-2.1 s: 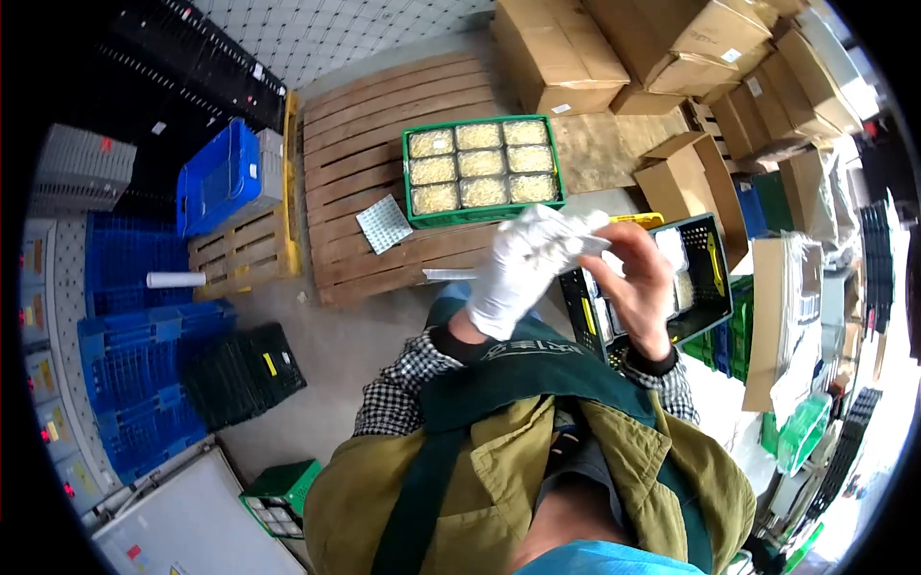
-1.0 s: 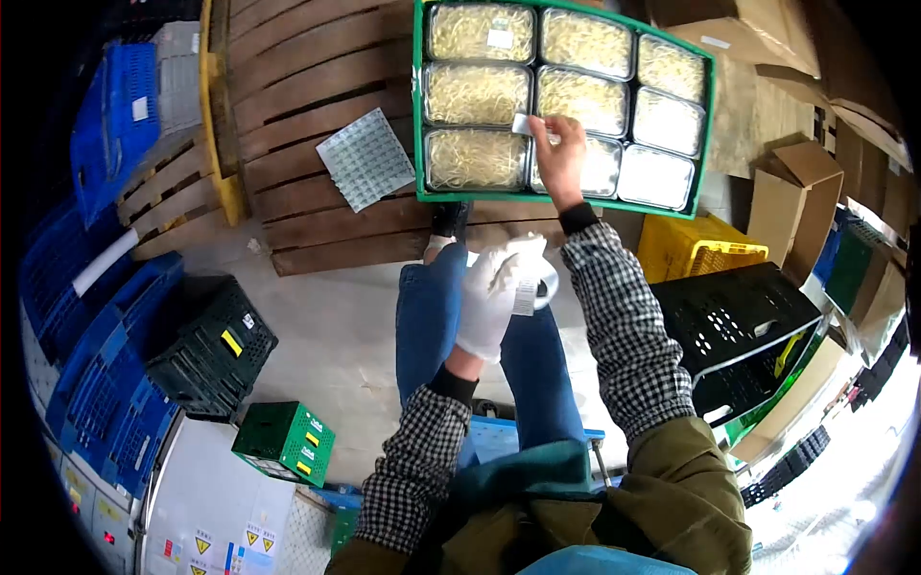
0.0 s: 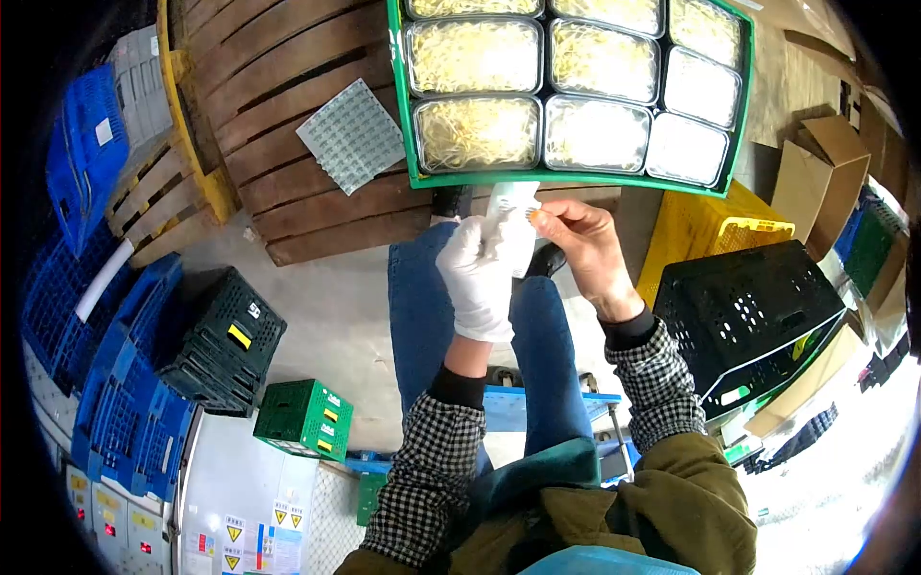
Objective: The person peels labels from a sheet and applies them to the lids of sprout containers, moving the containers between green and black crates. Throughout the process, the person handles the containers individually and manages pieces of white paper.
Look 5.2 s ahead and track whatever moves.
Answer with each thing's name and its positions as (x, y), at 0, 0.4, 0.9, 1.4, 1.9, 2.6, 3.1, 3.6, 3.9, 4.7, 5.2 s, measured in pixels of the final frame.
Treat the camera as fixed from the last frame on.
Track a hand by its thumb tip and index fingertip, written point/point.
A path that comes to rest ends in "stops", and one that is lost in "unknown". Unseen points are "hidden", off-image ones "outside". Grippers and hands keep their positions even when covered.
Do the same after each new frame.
long white label strip: (514, 223) (542, 279) (523, 247) (565, 243) (628, 271) (611, 246) (630, 249) (605, 214) (606, 211) (628, 181) (656, 197)
left hand: (502, 225)/(506, 238) (546, 253)/(548, 239) (497, 234)/(517, 227) (562, 236)/(564, 241) (617, 234)/(633, 235) (596, 220)/(597, 226) (609, 202)/(621, 196) (566, 194)/(580, 189) (585, 183)/(592, 187) (612, 159)/(612, 149) (634, 185)/(640, 185)
right hand: (536, 221)/(527, 215) (518, 150)/(527, 151) (501, 134)/(537, 117) (578, 249)/(572, 242) (623, 151)/(639, 156) (630, 238)/(619, 228) (635, 80)/(654, 83) (645, 82)/(649, 79) (619, 193)/(611, 188) (651, 10)/(668, 10) (687, 147)/(680, 154)

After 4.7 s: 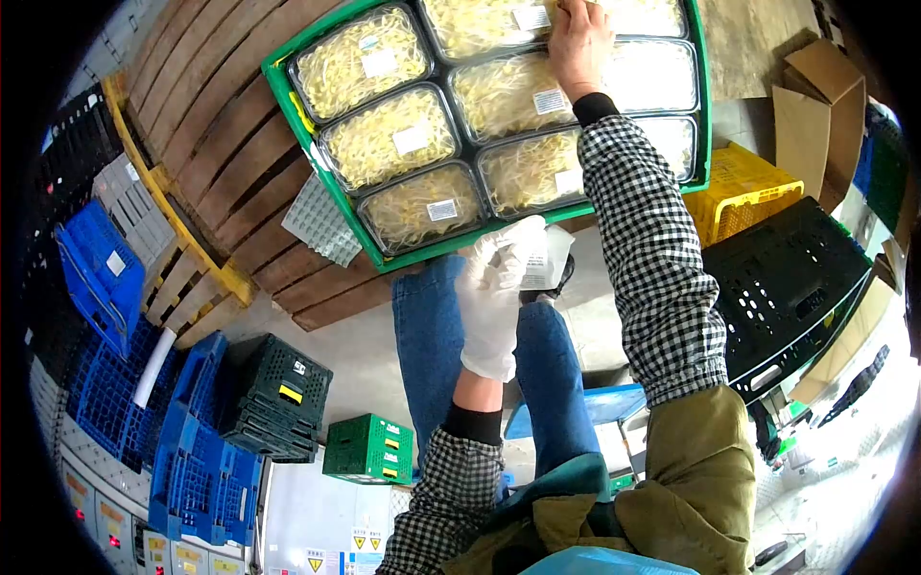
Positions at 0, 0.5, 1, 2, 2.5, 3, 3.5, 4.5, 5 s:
long white label strip: (540, 259) (578, 264) (591, 277) (626, 271) (616, 265) (615, 267) (642, 304) (633, 335) (730, 414)
left hand: (515, 244)/(519, 226) (554, 254)/(562, 250) (593, 248)/(589, 237) (599, 271)/(605, 261) (599, 279)/(598, 258) (600, 281)/(600, 257) (626, 298)/(624, 287) (639, 319)/(647, 304) (714, 416)/(712, 419)
right hand: (545, 14)/(567, 3) (606, 195)/(603, 202) (657, 8)/(677, 7) (671, 177)/(663, 180) (662, 80)/(685, 85) (662, 210)/(647, 193) (660, 303)/(660, 291) (689, 161)/(705, 148) (731, 439)/(735, 424)

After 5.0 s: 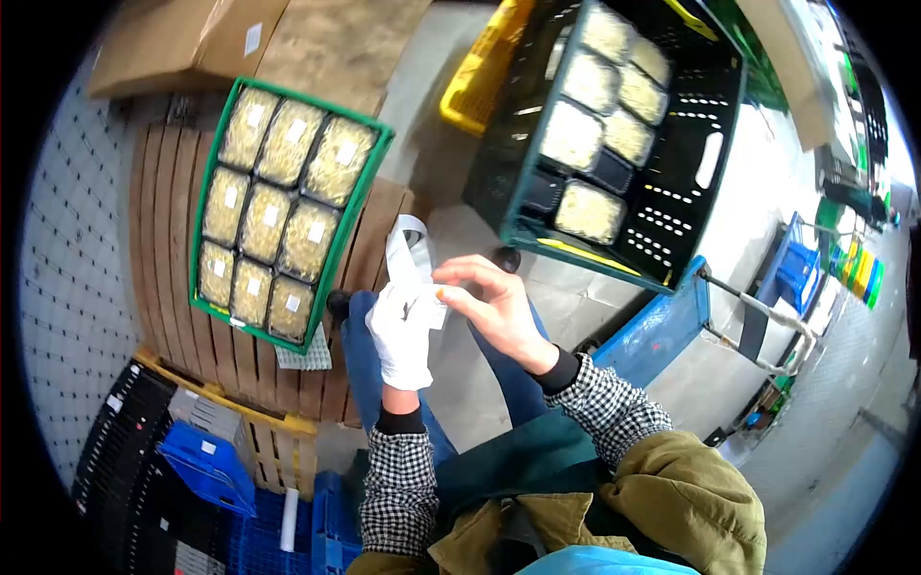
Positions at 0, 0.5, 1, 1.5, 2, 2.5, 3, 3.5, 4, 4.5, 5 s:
long white label strip: (419, 276) (669, 250) (662, 210) (632, 140) (626, 139) (614, 150) (628, 153) (605, 171) (622, 215) (619, 196) (643, 169)
left hand: (423, 290)/(423, 294) (675, 251)/(665, 246) (660, 174)/(634, 166) (631, 121)/(622, 124) (618, 114)/(600, 133) (614, 135)/(611, 145) (631, 132)/(622, 127) (602, 144)/(598, 152) (619, 186)/(620, 184) (613, 165)/(611, 169) (646, 155)/(644, 157)
right hand: (441, 297)/(438, 278) (692, 237)/(684, 227) (631, 42)/(632, 47) (611, 35)/(638, 41) (645, 123)/(635, 118) (632, 125)/(624, 128) (592, 78)/(615, 79) (622, 123)/(614, 118) (593, 143)/(600, 145) (603, 139)/(619, 128) (655, 141)/(648, 140)

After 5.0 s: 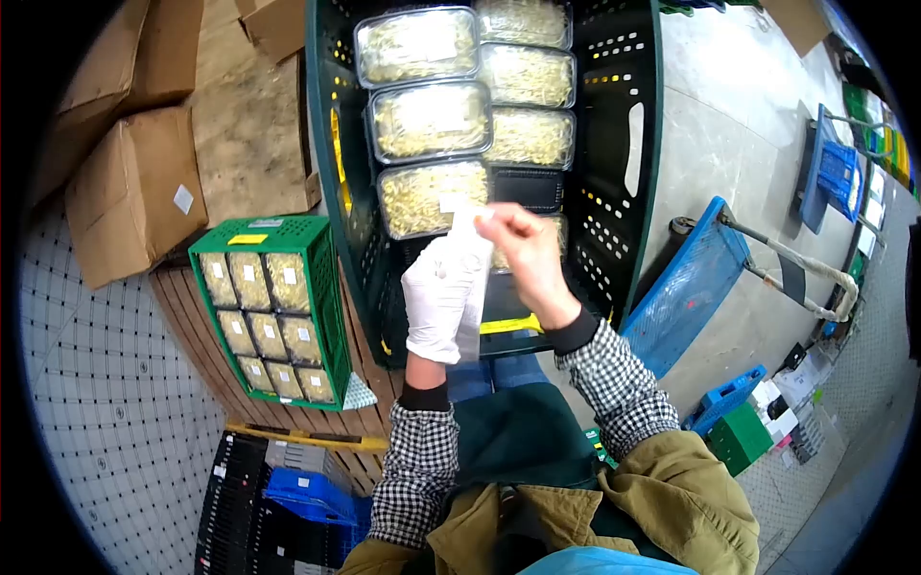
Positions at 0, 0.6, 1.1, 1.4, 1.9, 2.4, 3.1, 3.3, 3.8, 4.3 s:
long white label strip: (471, 273) (435, 299) (442, 274) (458, 269) (455, 297) (453, 308) (448, 317) (453, 324) (478, 334) (456, 408)
left hand: (469, 253)/(472, 252) (431, 243)/(437, 240) (423, 208)/(432, 210) (445, 211)/(446, 228) (448, 254)/(452, 250) (443, 267)/(444, 273) (433, 266)/(441, 261) (436, 285)/(444, 283) (472, 336)/(474, 336) (439, 401)/(436, 398)
right hand: (487, 215)/(484, 211) (532, 20)/(551, 21) (511, 76)/(512, 75) (473, 205)/(468, 203) (523, 102)/(519, 113) (543, 119)/(543, 121) (554, 88)/(563, 74) (488, 191)/(486, 185) (500, 319)/(495, 312) (539, 143)/(559, 140)

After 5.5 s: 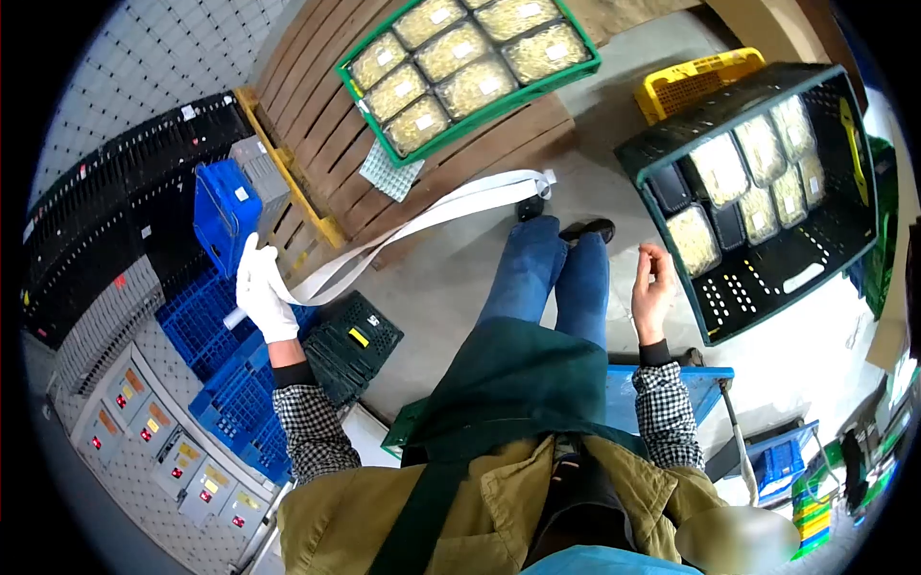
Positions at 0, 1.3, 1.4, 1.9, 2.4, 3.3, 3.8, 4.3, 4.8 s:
long white label strip: (410, 227) (499, 156) stops
sheet of round green stickers: (390, 171) (378, 178) (357, 191) (418, 187) (658, 246) (740, 251) (746, 223) (739, 210) (738, 207)
left hand: (263, 251)/(256, 235) (371, 205)/(369, 204) (351, 212)/(346, 209) (346, 168)/(351, 140) (658, 177)/(651, 173) (730, 177)/(722, 187) (724, 156)/(721, 164) (722, 135)/(720, 143) (724, 134)/(719, 142)
right hand: (644, 254)/(645, 246) (534, 184)/(539, 181) (521, 192)/(525, 187) (474, 158)/(481, 133) (716, 242)/(736, 211) (810, 143)/(825, 158) (802, 131)/(820, 146) (777, 156)/(778, 160) (777, 164)/(783, 174)

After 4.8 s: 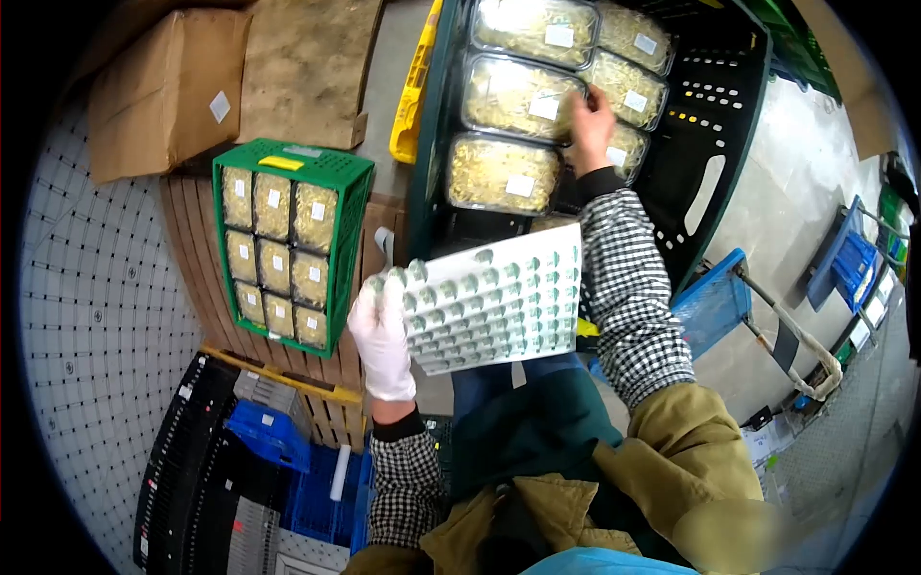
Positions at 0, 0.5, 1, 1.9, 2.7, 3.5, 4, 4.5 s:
sheet of round green stickers: (491, 302) (494, 329) (460, 348) (370, 399) (346, 441) (332, 432) (309, 409) (290, 412)
clear-lidded sprout container: (521, 99) (521, 99) (521, 99) (544, 141) (222, 280) (232, 319) (239, 246) (217, 364)
clear-lidded sprout container: (502, 175) (502, 175) (502, 175) (588, 240) (255, 301) (264, 334) (277, 262) (236, 371)
left hand: (390, 280)/(402, 278) (412, 281)/(420, 279) (367, 327)/(380, 330) (323, 391)/(330, 389) (328, 450)/(334, 448) (318, 437)/(324, 435) (299, 417)/(304, 408) (287, 408)/(288, 402)
right hand: (567, 92)/(590, 87) (535, 243)/(535, 236) (522, 172)/(534, 169) (648, 172)/(671, 157) (223, 272)/(230, 263) (231, 304)/(234, 292) (235, 237)/(234, 220) (278, 406)/(268, 400)

